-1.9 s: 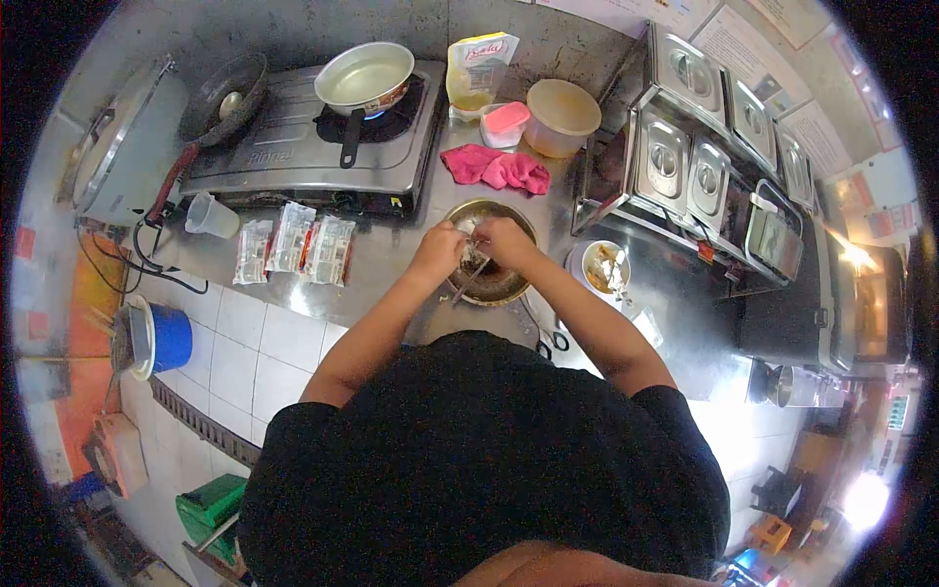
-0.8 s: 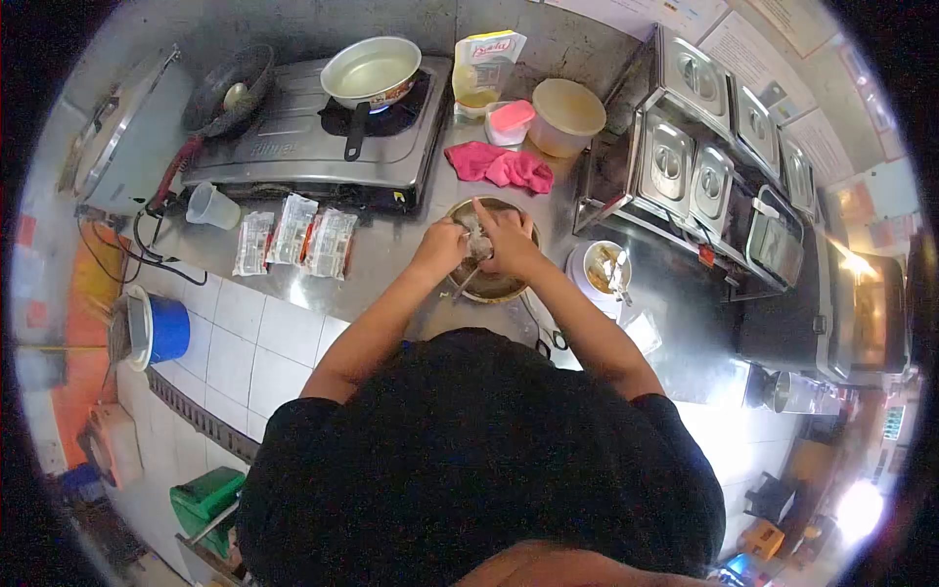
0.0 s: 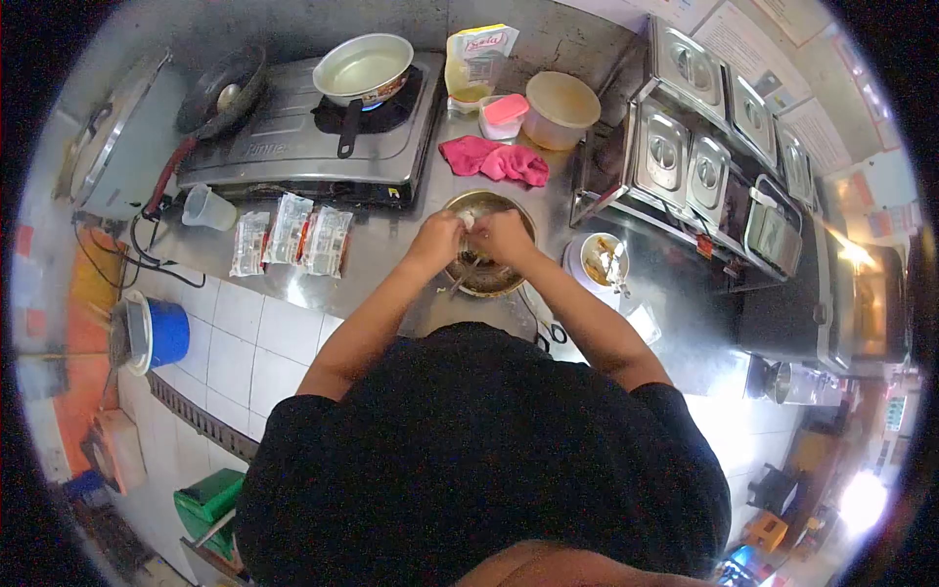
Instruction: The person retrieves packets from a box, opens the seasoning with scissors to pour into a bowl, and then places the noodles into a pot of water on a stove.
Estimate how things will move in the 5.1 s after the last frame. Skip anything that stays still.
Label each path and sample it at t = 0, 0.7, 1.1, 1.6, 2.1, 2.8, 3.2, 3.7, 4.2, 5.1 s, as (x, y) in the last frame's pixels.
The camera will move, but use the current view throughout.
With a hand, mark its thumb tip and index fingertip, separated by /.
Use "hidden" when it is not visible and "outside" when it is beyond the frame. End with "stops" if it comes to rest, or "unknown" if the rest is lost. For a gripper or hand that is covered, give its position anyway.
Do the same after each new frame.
small silver seasoning sachet: (469, 223) (602, 263) (601, 257) stops
white and red noodle packet: (326, 242) (326, 242) (326, 242) (326, 242) (326, 239) (326, 241) (282, 135) (323, 48) (330, 47) (320, 45)
left hand: (464, 230)/(463, 229) (446, 257)/(438, 222) (423, 259)/(415, 228) (393, 257)/(386, 234) (327, 246)/(302, 220) (313, 267)/(308, 216) (266, 167)/(259, 107) (305, 74)/(314, 20) (309, 76)/(324, 20) (306, 76)/(322, 19)
right hand: (477, 240)/(477, 232) (612, 260)/(616, 251) (603, 263)/(614, 246) (556, 296)/(561, 284) (411, 249)/(418, 229) (335, 226)/(339, 222) (289, 132)/(292, 116) (338, 40)/(344, 45) (350, 39)/(358, 40) (333, 35)/(346, 36)

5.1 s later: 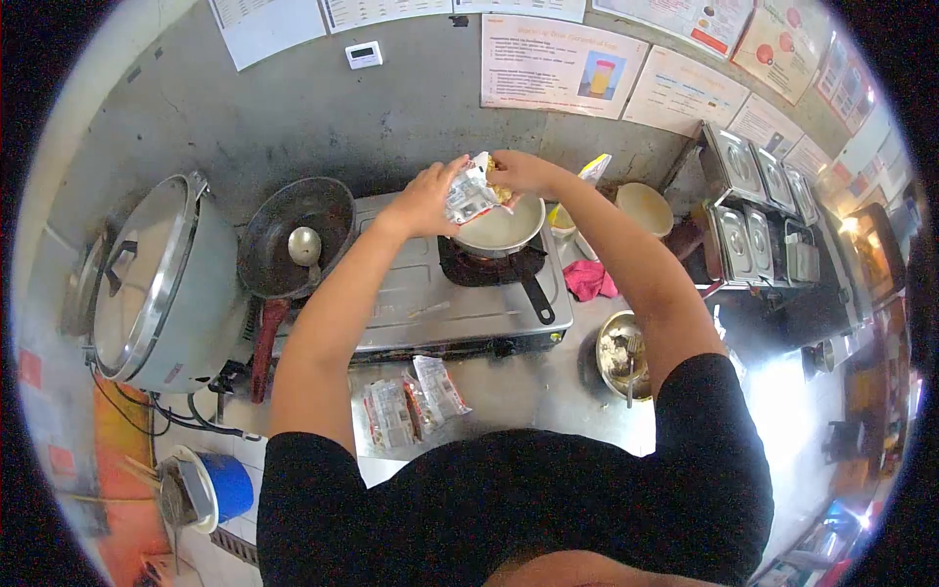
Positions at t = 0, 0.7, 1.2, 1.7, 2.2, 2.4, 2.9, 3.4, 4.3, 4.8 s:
white and red noodle packet: (472, 191) (464, 203) (472, 201) (475, 177) (395, 267) (383, 347) (443, 386) (443, 398) stops
white and red noodle packet: (436, 390) (436, 390) (436, 390) (436, 390) (436, 390) (433, 399) (481, 382) (458, 228) (462, 181) (442, 182)
yellow dried noodle block: (499, 188) (509, 185) (488, 221) stops
yellow dried noodle block: hidden hidden hidden hidden hidden hidden hidden hidden (478, 159) (497, 177)
left hand: (454, 226)/(462, 157) (434, 240)/(457, 174) (454, 200)/(468, 183) (460, 171)/(494, 155) (406, 323)/(354, 259) (407, 396)/(347, 345) (450, 394)/(402, 362) (408, 241)/(437, 224) (422, 175)/(438, 183) (409, 168)/(407, 182)
right hand: (483, 179)/(485, 179) (508, 173)/(510, 185) (512, 178)/(522, 163) (483, 297)/(482, 271) (427, 378)/(408, 369) (436, 378)/(428, 374) (490, 368)/(493, 363) (485, 211)/(484, 208) (484, 173)/(478, 152) (508, 175)/(505, 155)

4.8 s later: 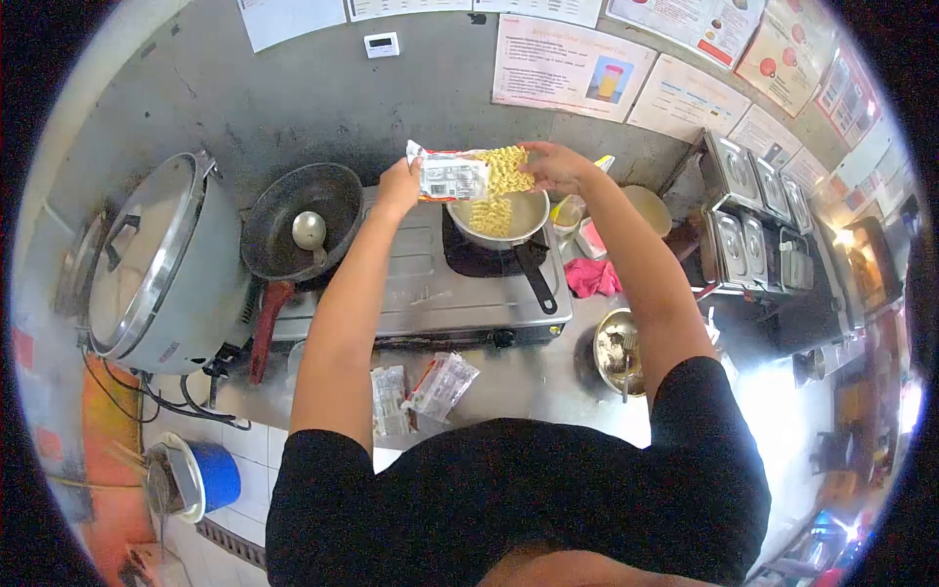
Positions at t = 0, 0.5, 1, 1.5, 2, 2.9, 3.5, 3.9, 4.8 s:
white and red noodle packet: (449, 175) (491, 178) (448, 214) (521, 390) (531, 387) stops
white and red noodle packet: (389, 399) (389, 399) (388, 398) (386, 398) (399, 398) (477, 198) (474, 169) (473, 174) (478, 180)
yellow dried noodle block: (506, 170) (499, 210) stops
left hand: (420, 157)/(417, 171) (499, 158)/(489, 138) (399, 235)/(425, 235) (402, 408)/(357, 394) (404, 416)/(379, 399) (478, 225)/(451, 171) (433, 142)/(449, 153) (436, 144)/(434, 157) (441, 150)/(440, 163)
right hand: (517, 169)/(514, 150) (523, 178)/(535, 154) (489, 294)/(513, 224) (536, 386)/(546, 347) (448, 393)/(432, 374) (508, 181)/(487, 164) (500, 164)/(489, 150) (502, 172)/(494, 167) (508, 180)/(501, 155)

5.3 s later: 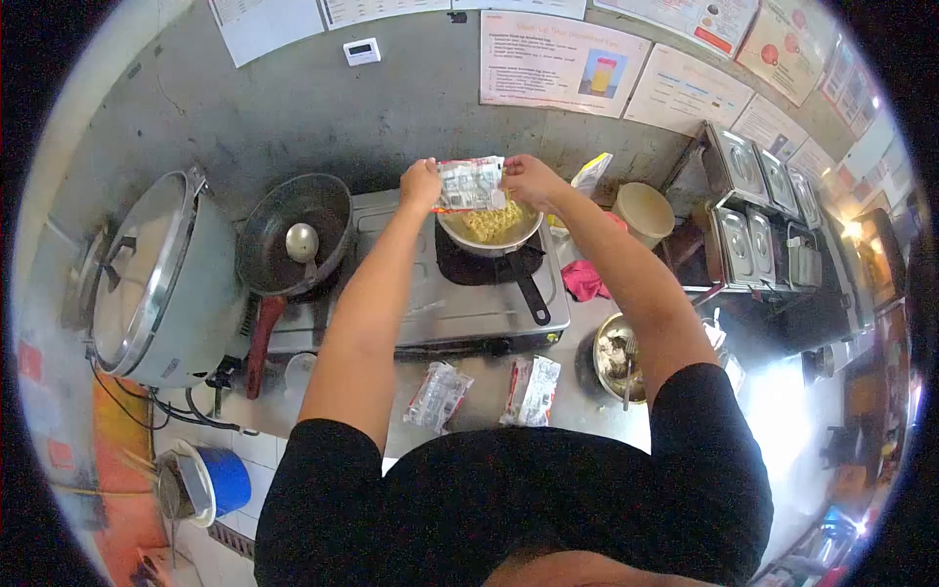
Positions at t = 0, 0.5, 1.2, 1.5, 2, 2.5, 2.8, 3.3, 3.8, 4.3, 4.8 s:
white and red noodle packet: (469, 183) (467, 166) (467, 165) (464, 169) (481, 171) (444, 189) (461, 190) (456, 189) (445, 179) (425, 154) (390, 211)
yellow dried noodle block: hidden (488, 145) hidden hidden hidden (504, 166) (499, 180) (509, 197) (505, 207) (511, 215) (511, 215)
left hand: (432, 156)/(430, 169) (475, 146)/(467, 130) (472, 131)/(474, 134) (465, 133)/(465, 144) (472, 198)/(465, 151) (447, 194)/(437, 169) (449, 185)/(444, 170) (456, 166)/(461, 159) (442, 156)/(442, 148) (406, 139)/(406, 127) (358, 207)/(361, 197)
right hand: (497, 182)/(500, 165) (483, 159)/(481, 134) (489, 163)/(487, 150) (480, 171)/(484, 160) (513, 170)/(503, 150) (515, 170)/(525, 152) (505, 183)/(507, 161) (506, 203)/(520, 190) (498, 206)/(503, 184) (475, 218)/(466, 183) (487, 219)/(457, 209)

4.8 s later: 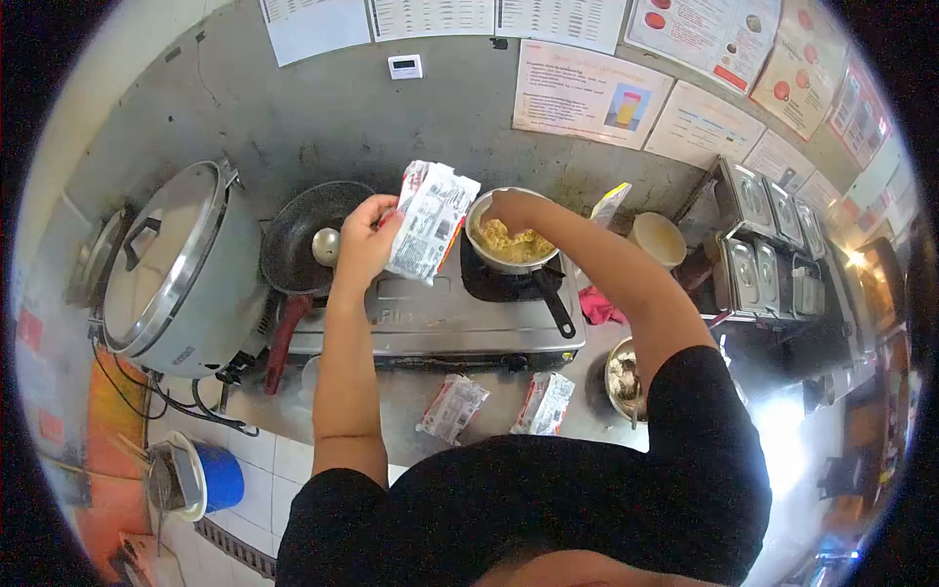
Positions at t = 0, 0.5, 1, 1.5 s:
white and red noodle packet: (430, 222) (416, 257) (401, 281) (409, 301)
left hand: (399, 215)/(403, 205) (384, 254)/(385, 243) (368, 282)/(371, 270) (374, 299)/(373, 287)
right hand: (512, 239)/(484, 228) (542, 203)/(549, 198) (527, 222)/(531, 210) (514, 216)/(520, 213)

